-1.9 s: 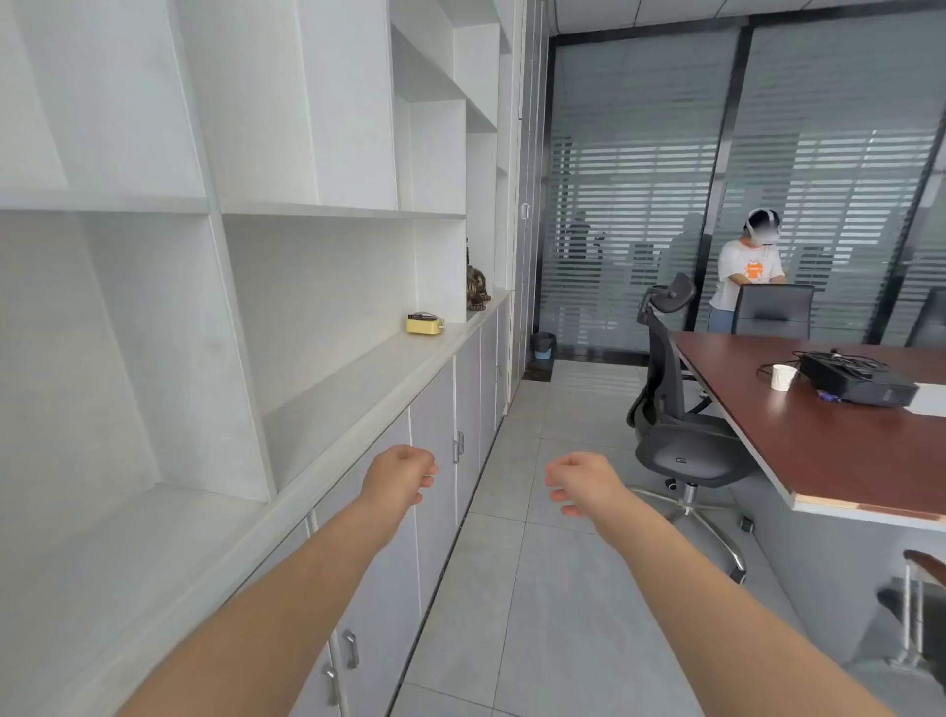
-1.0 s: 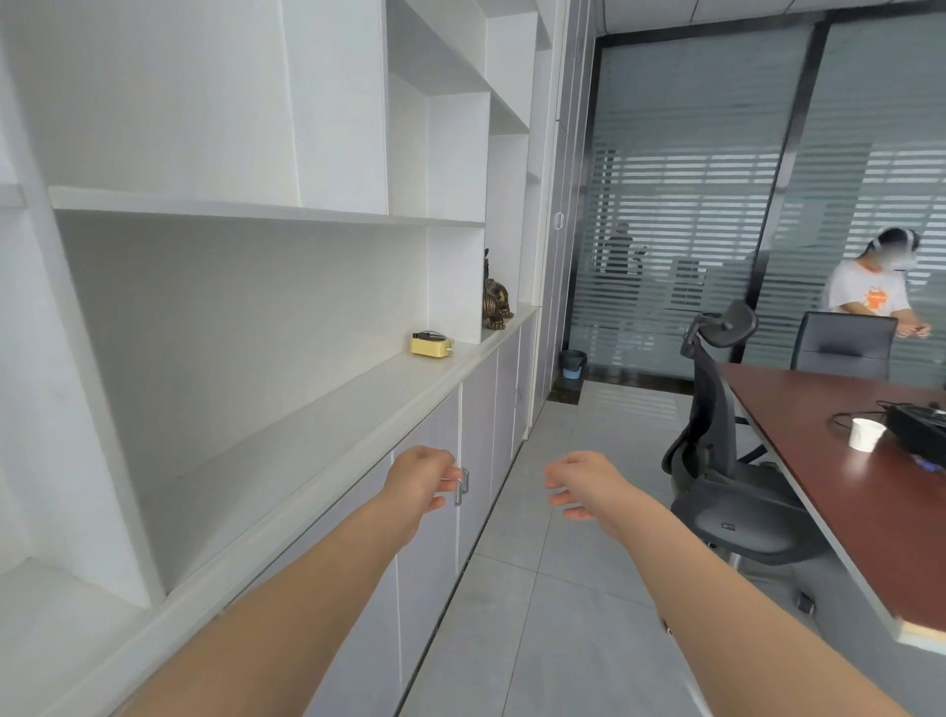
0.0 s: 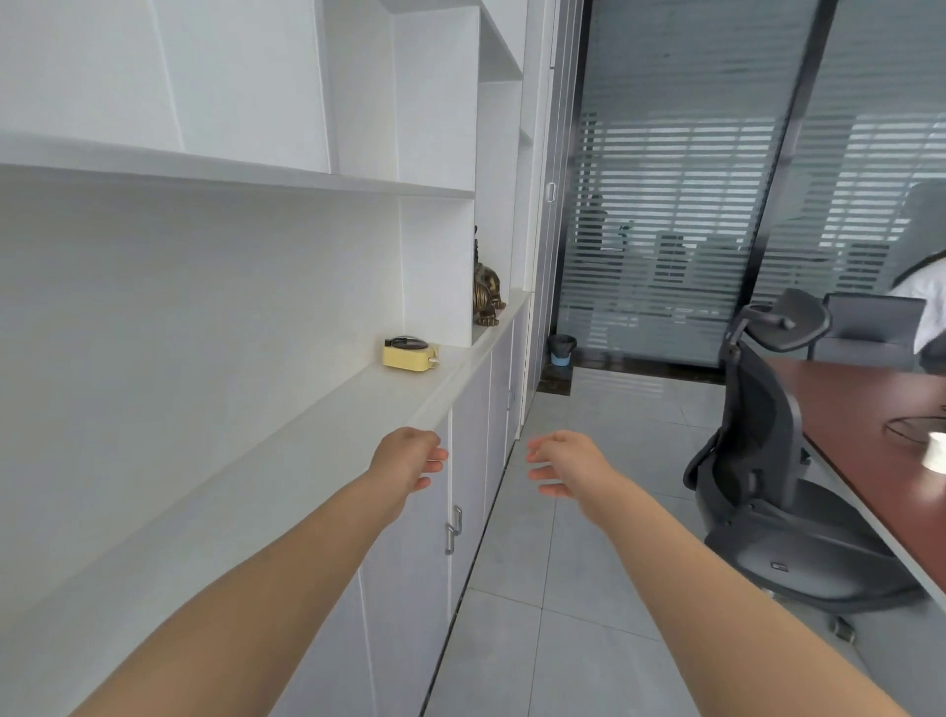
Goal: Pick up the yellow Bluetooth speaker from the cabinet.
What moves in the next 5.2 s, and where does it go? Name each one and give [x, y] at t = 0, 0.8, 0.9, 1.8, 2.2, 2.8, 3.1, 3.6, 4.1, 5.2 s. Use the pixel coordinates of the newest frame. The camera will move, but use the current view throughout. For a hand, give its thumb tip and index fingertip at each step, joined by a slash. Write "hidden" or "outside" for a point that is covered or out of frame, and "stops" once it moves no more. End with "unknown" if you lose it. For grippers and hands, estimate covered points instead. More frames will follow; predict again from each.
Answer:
yellow turntable-style Bluetooth speaker: [409, 355] [409, 355] [409, 355] [409, 355] [409, 355] [412, 356] [413, 355] [413, 354] [414, 346] [427, 324]
left hand: [433, 438]/[437, 440] [477, 354]/[478, 355] [477, 354]/[477, 356] [421, 337]/[426, 334] [405, 338]/[406, 343] [398, 347]/[383, 366] [398, 345]/[398, 367] [414, 345]/[400, 363] [412, 339]/[404, 354] [421, 315]/[423, 321]
right hand: [540, 452]/[527, 448] [549, 361]/[543, 362] [547, 362]/[541, 363] [467, 320]/[464, 323] [435, 318]/[430, 326] [410, 333]/[412, 353] [413, 329]/[411, 357] [411, 338]/[411, 354] [415, 328]/[412, 343] [430, 311]/[427, 325]

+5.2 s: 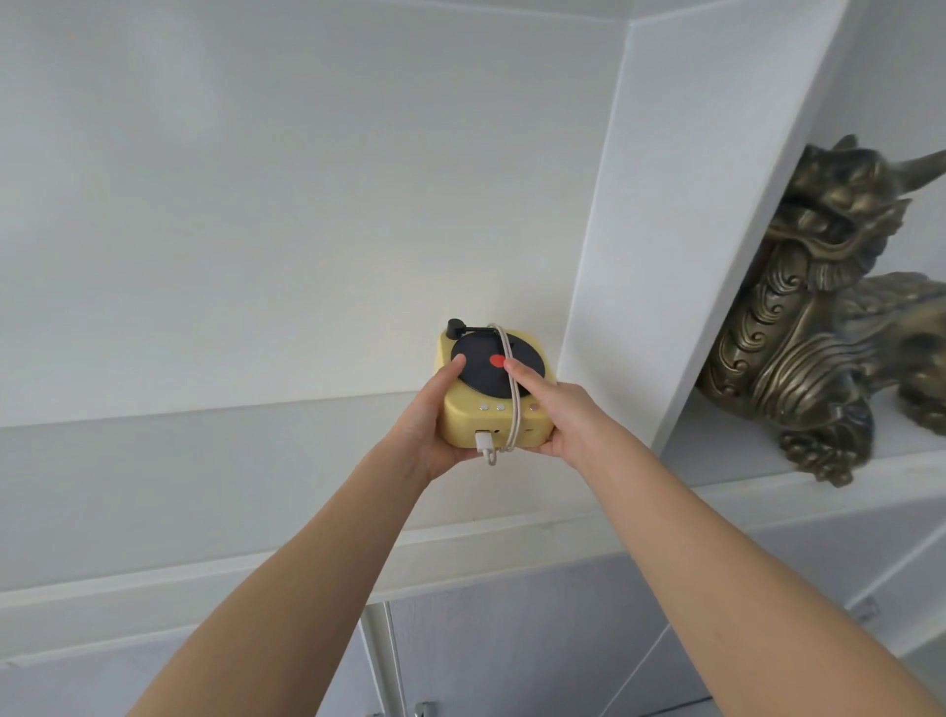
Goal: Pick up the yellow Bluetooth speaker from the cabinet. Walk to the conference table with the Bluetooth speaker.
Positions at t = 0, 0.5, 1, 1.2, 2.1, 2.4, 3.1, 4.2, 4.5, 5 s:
yellow turntable-style Bluetooth speaker: [495, 386] [499, 395] [582, 467] [717, 553] outside outside outside outside outside outside
left hand: [468, 360]/[490, 374] [475, 370]/[496, 386] [560, 425]/[582, 453] [692, 491]/[725, 528] outside outside outside outside outside outside
right hand: [493, 362]/[507, 389] [494, 373]/[504, 391] [577, 443]/[596, 455] [728, 523]/[738, 546] outside outside outside outside outside outside

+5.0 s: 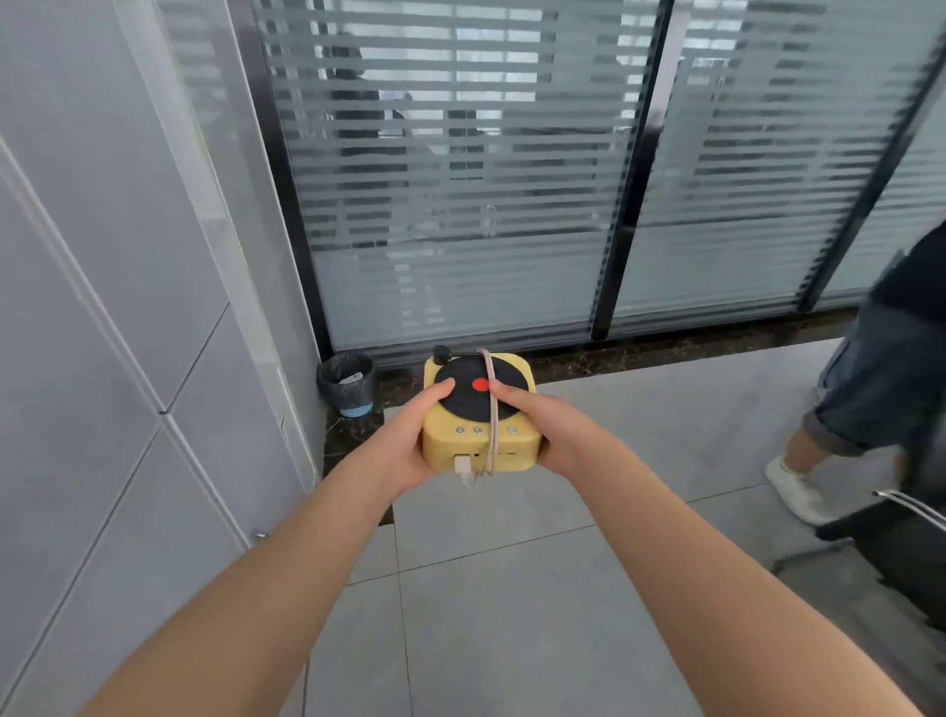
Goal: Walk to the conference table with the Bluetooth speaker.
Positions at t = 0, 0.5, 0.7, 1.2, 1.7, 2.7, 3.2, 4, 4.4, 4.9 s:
yellow turntable-style Bluetooth speaker: [480, 411] [482, 346] [499, 313] [513, 281] [505, 243] [561, 217] [580, 208] [626, 196] [670, 191] [702, 191]
left hand: [462, 385]/[473, 393] [470, 325]/[478, 336] [487, 294]/[496, 303] [501, 266]/[508, 277] [498, 229]/[506, 237] [557, 208]/[563, 215] [577, 198]/[583, 207] [624, 184]/[629, 194] [668, 179]/[673, 188] [701, 180]/[704, 189]
right hand: [479, 390]/[479, 401] [482, 328]/[479, 340] [499, 296]/[496, 305] [512, 267]/[512, 273] [505, 229]/[507, 243] [562, 207]/[561, 214] [582, 199]/[583, 207] [626, 184]/[629, 196] [672, 180]/[676, 195] [702, 179]/[707, 196]

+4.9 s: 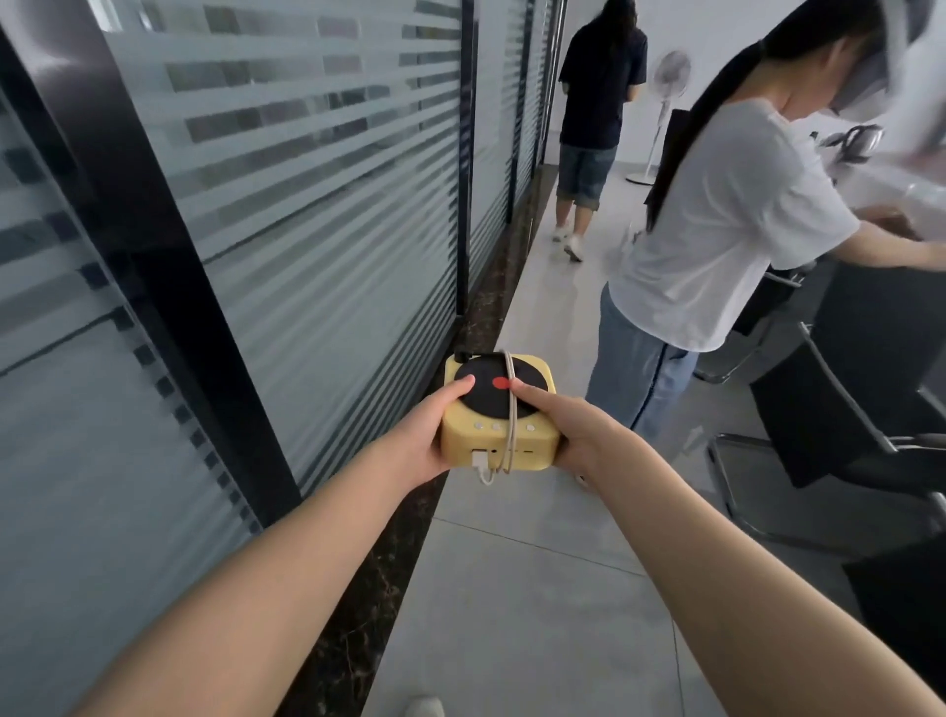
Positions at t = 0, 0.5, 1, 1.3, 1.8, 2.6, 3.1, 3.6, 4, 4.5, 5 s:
yellow turntable-style Bluetooth speaker: [500, 409] [463, 304] [452, 251] [456, 224] [470, 203] [517, 174] [544, 162] [543, 151] [541, 146] [549, 140] [557, 132]
left hand: [480, 381]/[491, 392] [449, 281]/[461, 295] [441, 232]/[450, 243] [445, 207]/[455, 218] [462, 189]/[471, 199] [513, 164]/[518, 173] [540, 151]/[544, 158] [539, 142]/[543, 149] [538, 138]/[542, 145] [546, 132]/[549, 139] [553, 127]/[556, 133]
right hand: [494, 387]/[506, 404] [459, 282]/[472, 307] [448, 233]/[459, 256] [453, 207]/[461, 229] [467, 184]/[477, 208] [513, 152]/[522, 181] [542, 144]/[549, 169] [541, 132]/[548, 159] [539, 127]/[545, 152] [548, 123]/[552, 147] [557, 116]/[559, 138]

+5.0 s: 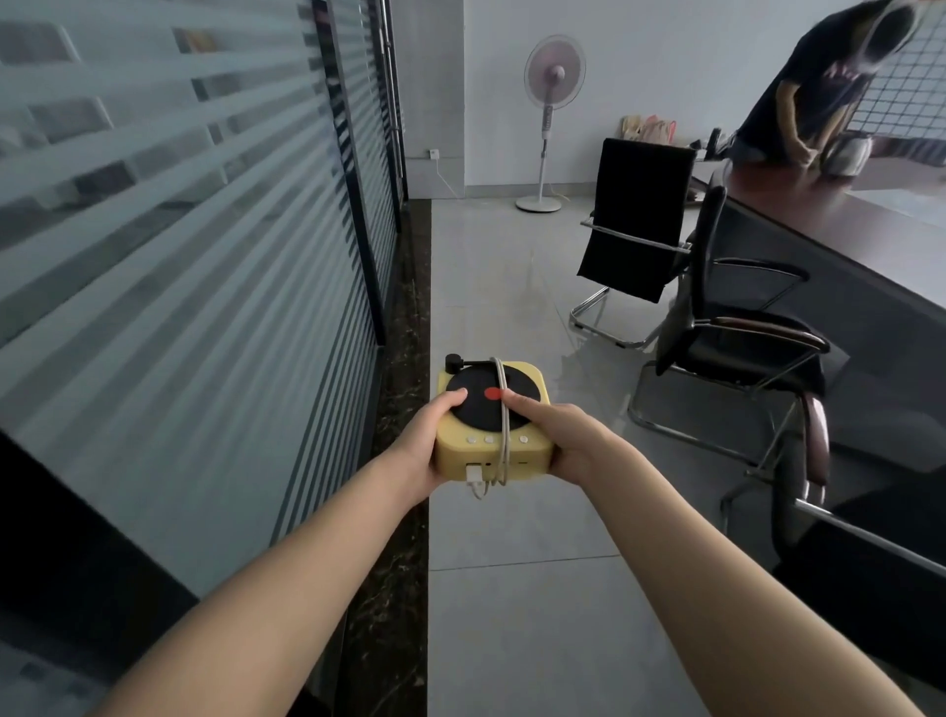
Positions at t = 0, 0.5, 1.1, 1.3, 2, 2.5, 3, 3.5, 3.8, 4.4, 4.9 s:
yellow turntable-style Bluetooth speaker: [492, 420] [477, 314] [489, 256] [502, 235] [497, 205] [471, 178] [457, 163] [453, 151] [444, 147] [428, 139] [432, 128]
left hand: [471, 393]/[485, 404] [460, 295]/[473, 305] [478, 240]/[485, 250] [490, 220]/[496, 231] [489, 192]/[493, 199] [463, 167]/[467, 174] [450, 155]/[454, 162] [446, 141]/[450, 148] [437, 138]/[442, 144] [422, 131]/[425, 139] [428, 122]/[432, 129]
right hand: [489, 399]/[499, 413] [469, 285]/[484, 316] [485, 233]/[494, 259] [499, 215]/[505, 240] [496, 187]/[499, 212] [468, 161]/[472, 184] [455, 144]/[459, 168] [451, 140]/[454, 154] [442, 136]/[446, 150] [425, 128]/[429, 141] [429, 112]/[434, 132]

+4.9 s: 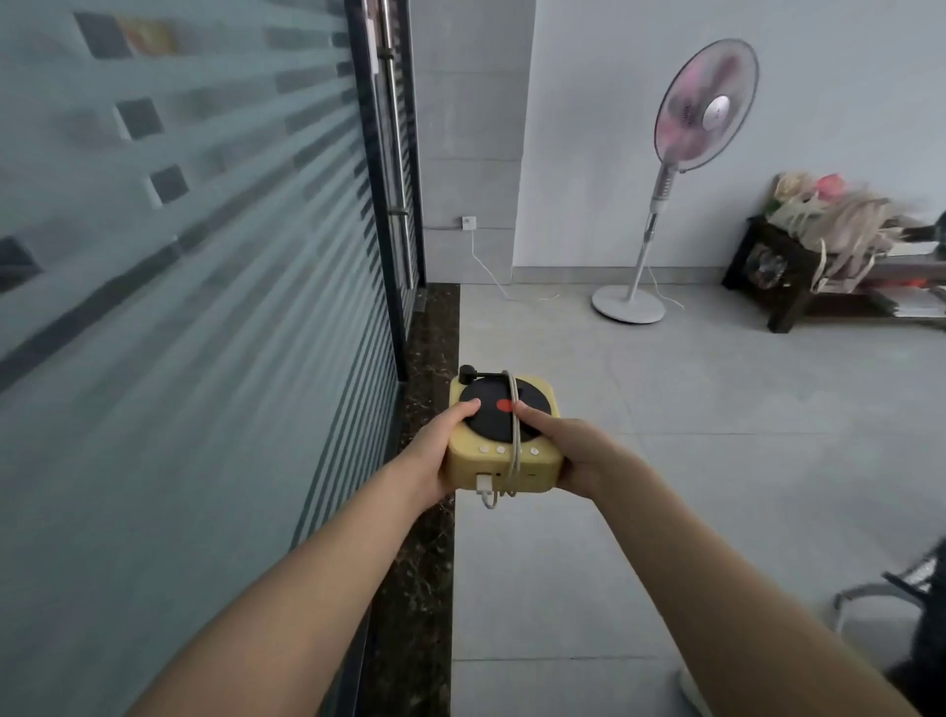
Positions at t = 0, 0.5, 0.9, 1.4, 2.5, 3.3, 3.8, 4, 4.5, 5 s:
yellow turntable-style Bluetooth speaker: [504, 432] [540, 315] [556, 264] [589, 235] [700, 197] [757, 195] [821, 192] [841, 194] [902, 189] outside
left hand: [483, 403]/[497, 415] [527, 299]/[535, 309] [547, 247]/[553, 257] [583, 222]/[589, 233] [697, 186]/[702, 199] [757, 185]/[762, 197] [822, 183]/[825, 197] [843, 182]/[845, 197] [907, 180]/[907, 193] outside
right hand: [499, 405]/[504, 421] [540, 285]/[540, 317] [555, 244]/[558, 269] [589, 210]/[591, 239] [699, 172]/[704, 207] [756, 174]/[762, 203] [822, 168]/[828, 202] [845, 176]/[848, 201] [906, 165]/[909, 197] outside

